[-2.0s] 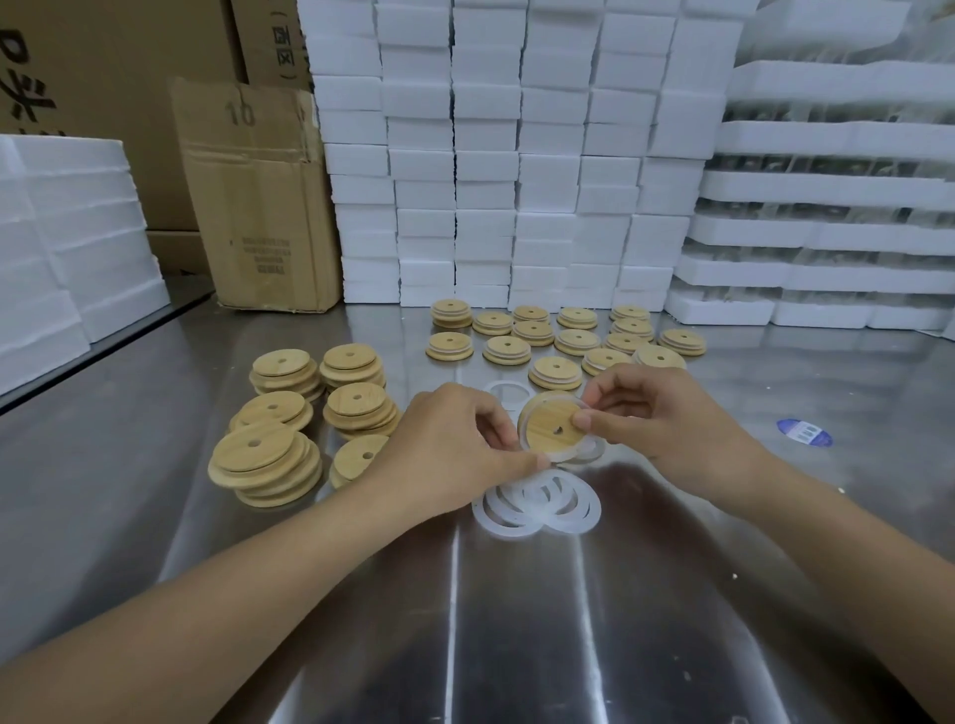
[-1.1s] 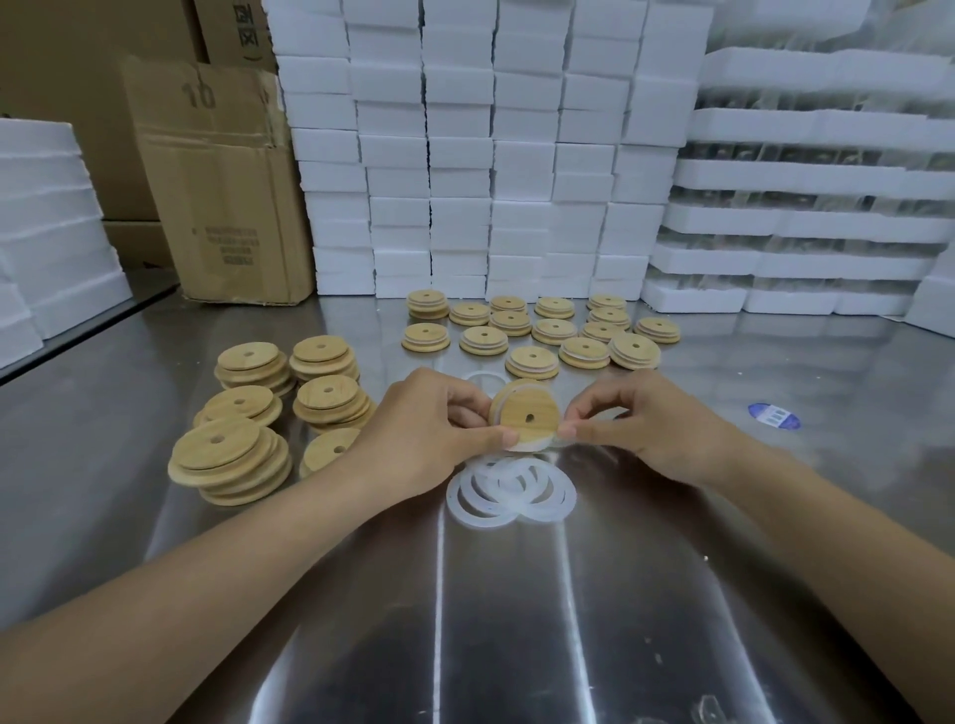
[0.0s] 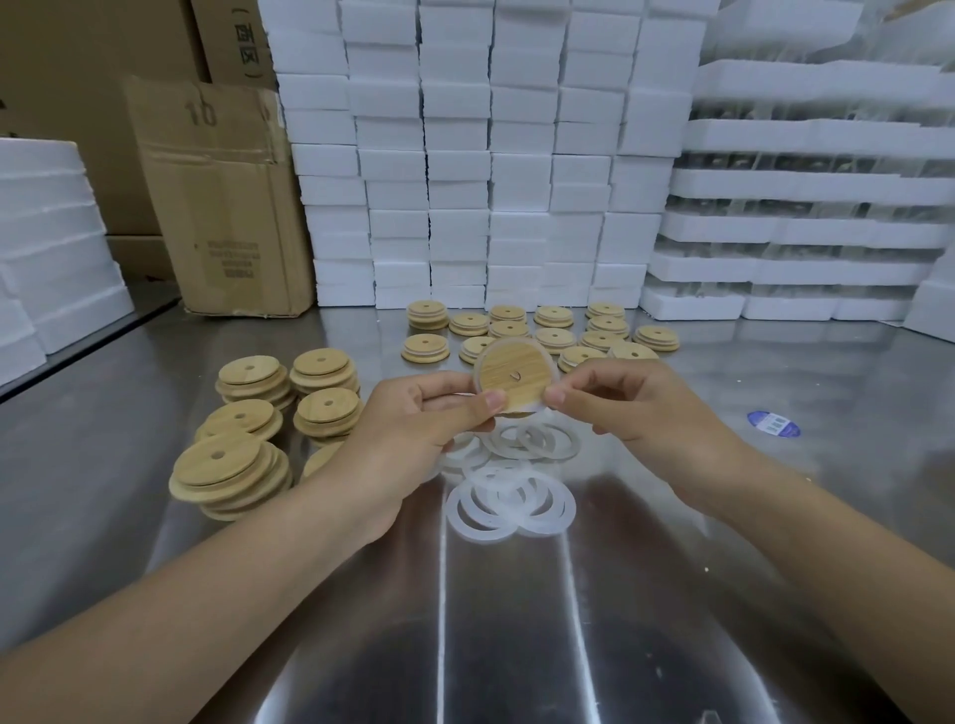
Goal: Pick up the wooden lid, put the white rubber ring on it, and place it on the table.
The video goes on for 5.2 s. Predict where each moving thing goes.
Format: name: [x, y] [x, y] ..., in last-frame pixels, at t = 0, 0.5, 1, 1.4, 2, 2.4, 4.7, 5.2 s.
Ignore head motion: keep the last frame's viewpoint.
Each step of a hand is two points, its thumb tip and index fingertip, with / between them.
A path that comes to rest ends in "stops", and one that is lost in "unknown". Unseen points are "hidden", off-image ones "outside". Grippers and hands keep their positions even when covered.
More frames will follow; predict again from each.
round wooden lid: [513, 375] [499, 390] [502, 437] [519, 456] [529, 461] [532, 459] [466, 305] [466, 305]
white rubber ring: [513, 379] [504, 394] [502, 440] [516, 454] [527, 457] [529, 454] hidden hidden
left hand: [498, 396]/[498, 386] [517, 417]/[517, 408] [540, 444]/[529, 407] [537, 436]/[523, 410] [508, 450]/[505, 448] [515, 470]/[496, 434] unknown
right hand: [551, 392]/[550, 405] [548, 406]/[554, 423] [543, 400]/[541, 413] [531, 432]/[532, 424] [548, 462]/[558, 441] [546, 467]/[543, 431] unknown

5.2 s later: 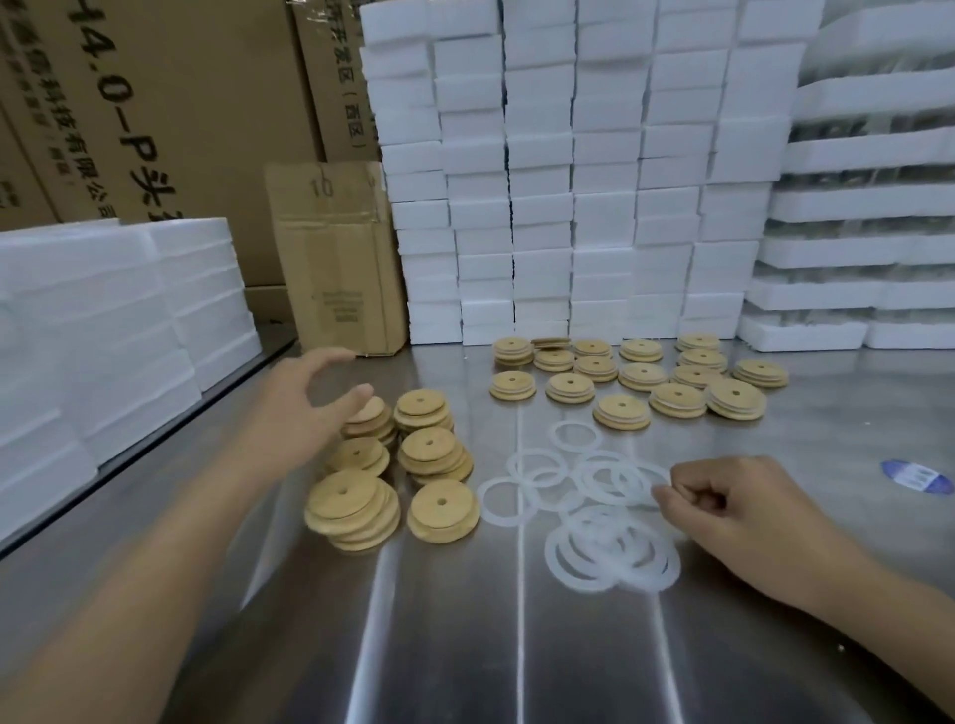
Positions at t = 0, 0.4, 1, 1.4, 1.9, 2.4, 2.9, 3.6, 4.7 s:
round wooden lid: [363, 409] [355, 403] [616, 430] [599, 443] [582, 442] [582, 434] [619, 446] [633, 483] [634, 483]
white rubber ring: hidden hidden hidden hidden hidden hidden [628, 465] [628, 480] [632, 484]
left hand: [375, 390]/[361, 358] [379, 416]/[362, 392] [633, 460]/[612, 400] [631, 487]/[603, 406] [595, 457]/[579, 396] [595, 444]/[593, 379] [631, 457]/[636, 398] [617, 465]/[649, 439] [607, 458]/[605, 461]
right hand: [655, 491]/[715, 513] [645, 500]/[703, 524] [656, 483]/[687, 508] [645, 502]/[648, 500] [650, 491]/[654, 494] [659, 471]/[658, 485] [665, 445]/[664, 455] [663, 452]/[658, 458] [667, 452]/[663, 466]

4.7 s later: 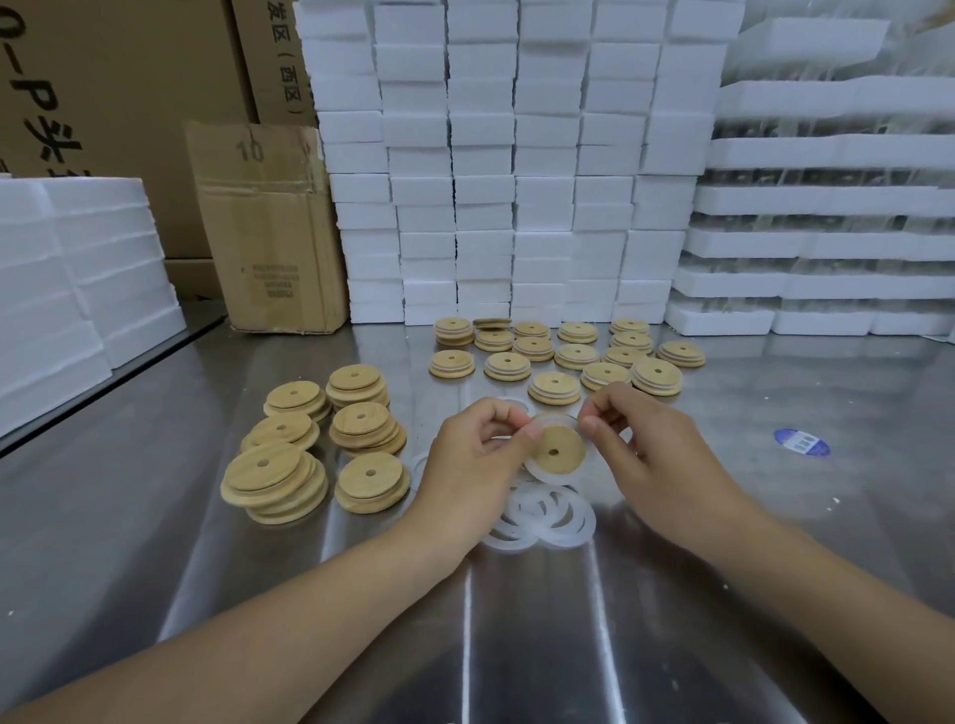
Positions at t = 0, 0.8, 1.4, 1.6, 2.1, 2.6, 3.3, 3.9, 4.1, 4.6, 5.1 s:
left hand: [533, 427]/[531, 430] [536, 439]/[528, 446] [539, 443]/[534, 456] [538, 453]/[533, 464] [541, 452]/[537, 461] [535, 442]/[536, 450] [530, 438]/[532, 453] [532, 438]/[535, 451] [534, 447]/[536, 463] [535, 441]/[534, 452] [531, 434]/[528, 442]
right hand: [587, 420]/[583, 433] [583, 432]/[588, 437] [573, 435]/[565, 420] [576, 438]/[566, 423] [574, 438]/[575, 435] [571, 439]/[565, 411] [575, 447]/[573, 430] [580, 446]/[571, 426] [583, 441]/[574, 425] [575, 442]/[578, 426] [580, 427]/[586, 415]

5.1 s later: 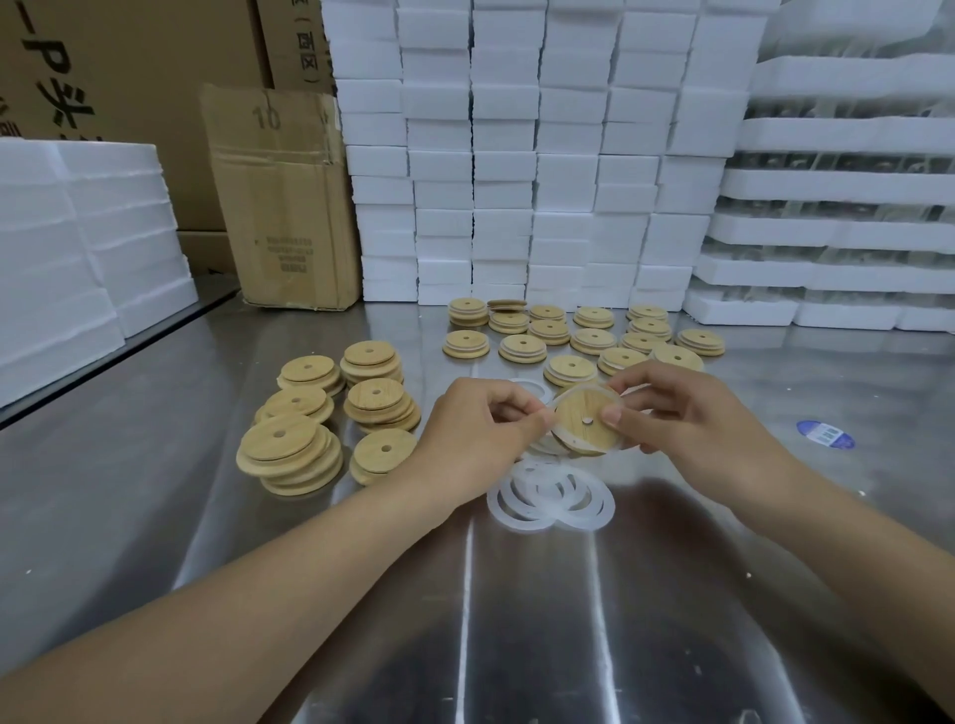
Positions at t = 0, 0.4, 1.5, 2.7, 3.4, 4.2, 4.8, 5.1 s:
round wooden lid: [588, 418] [585, 416] [583, 431] [593, 418] [625, 405] [627, 388] stops
white rubber ring: [585, 418] [583, 419] [579, 434] [588, 419] [626, 410] hidden hidden hidden
round wooden lid: [369, 352] [369, 352] [369, 352] [369, 352] [369, 352] [369, 352] [369, 352] [395, 356]
left hand: [550, 416]/[548, 424] [549, 417]/[548, 424] [546, 415]/[542, 426] [550, 422]/[553, 431] [540, 393]/[545, 407] [548, 412]/[553, 426] [463, 386]/[459, 374] [398, 363]/[396, 322]
right hand: [602, 409]/[608, 398] [605, 409]/[608, 399] [593, 425]/[582, 382] [616, 406]/[604, 387] [643, 387]/[641, 373] [625, 448]/[620, 385] [619, 443]/[592, 407] [620, 441]/[575, 417]

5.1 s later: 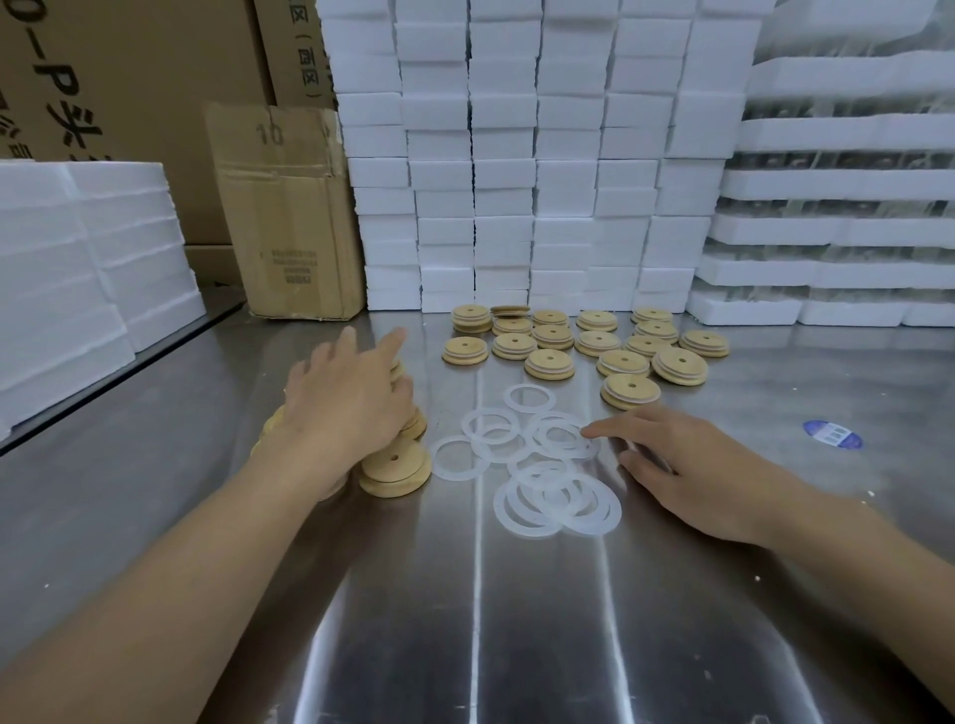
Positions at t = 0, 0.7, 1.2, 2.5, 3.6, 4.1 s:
round wooden lid: [400, 366] [474, 373] [537, 379] [546, 428] [575, 442] [583, 456]
white rubber ring: hidden hidden hidden hidden [570, 435] [584, 455]
left hand: [403, 372]/[400, 331] [465, 343]/[467, 304] [527, 381]/[532, 340] [554, 377]/[566, 389] [565, 434]/[589, 389] [562, 423]/[579, 388]
right hand: [625, 445]/[579, 422] [623, 447]/[579, 425] [612, 450]/[606, 462] [588, 412]/[597, 419] [591, 420]/[601, 421] [595, 420]/[602, 430]

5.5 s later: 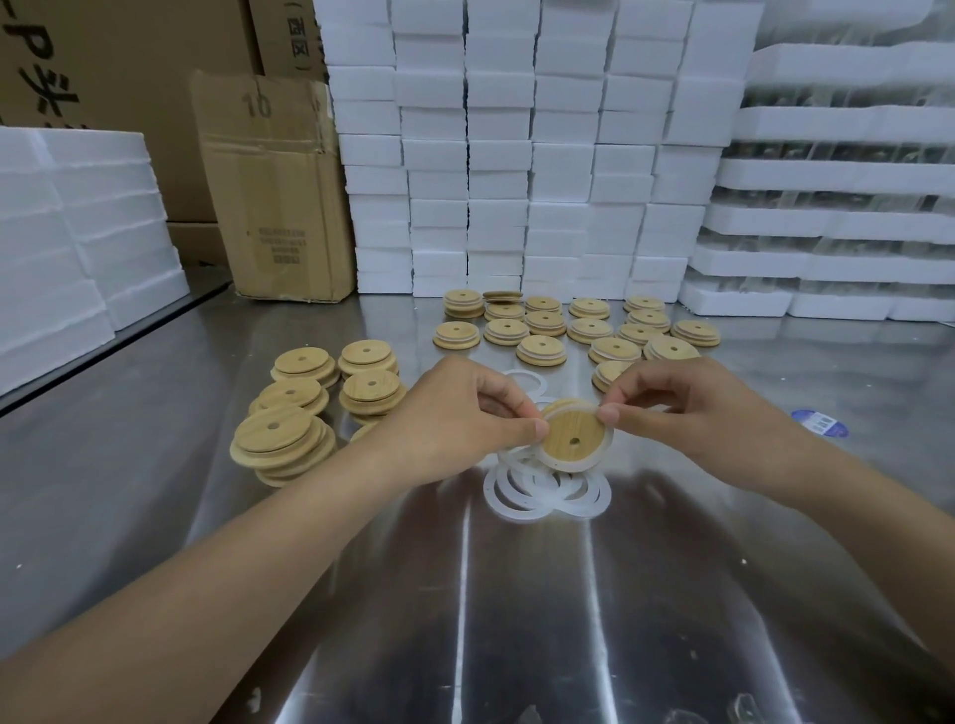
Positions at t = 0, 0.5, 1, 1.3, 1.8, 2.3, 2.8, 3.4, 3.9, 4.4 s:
left hand: [543, 429]/[536, 427] [542, 445]/[536, 444] [550, 449]/[537, 450] [547, 455]/[534, 458] [545, 439]/[534, 445] [525, 428]/[528, 441] [530, 439]/[527, 446] [530, 455]/[528, 463] [538, 443]/[536, 450] [530, 444]/[527, 451]
right hand: [605, 413]/[608, 420] [612, 424]/[616, 434] [614, 431]/[616, 439] [609, 439]/[615, 444] [604, 448]/[618, 455] [598, 448]/[614, 454] [595, 437]/[618, 453] [606, 453]/[622, 462] [607, 448]/[612, 452] [598, 444]/[608, 452]

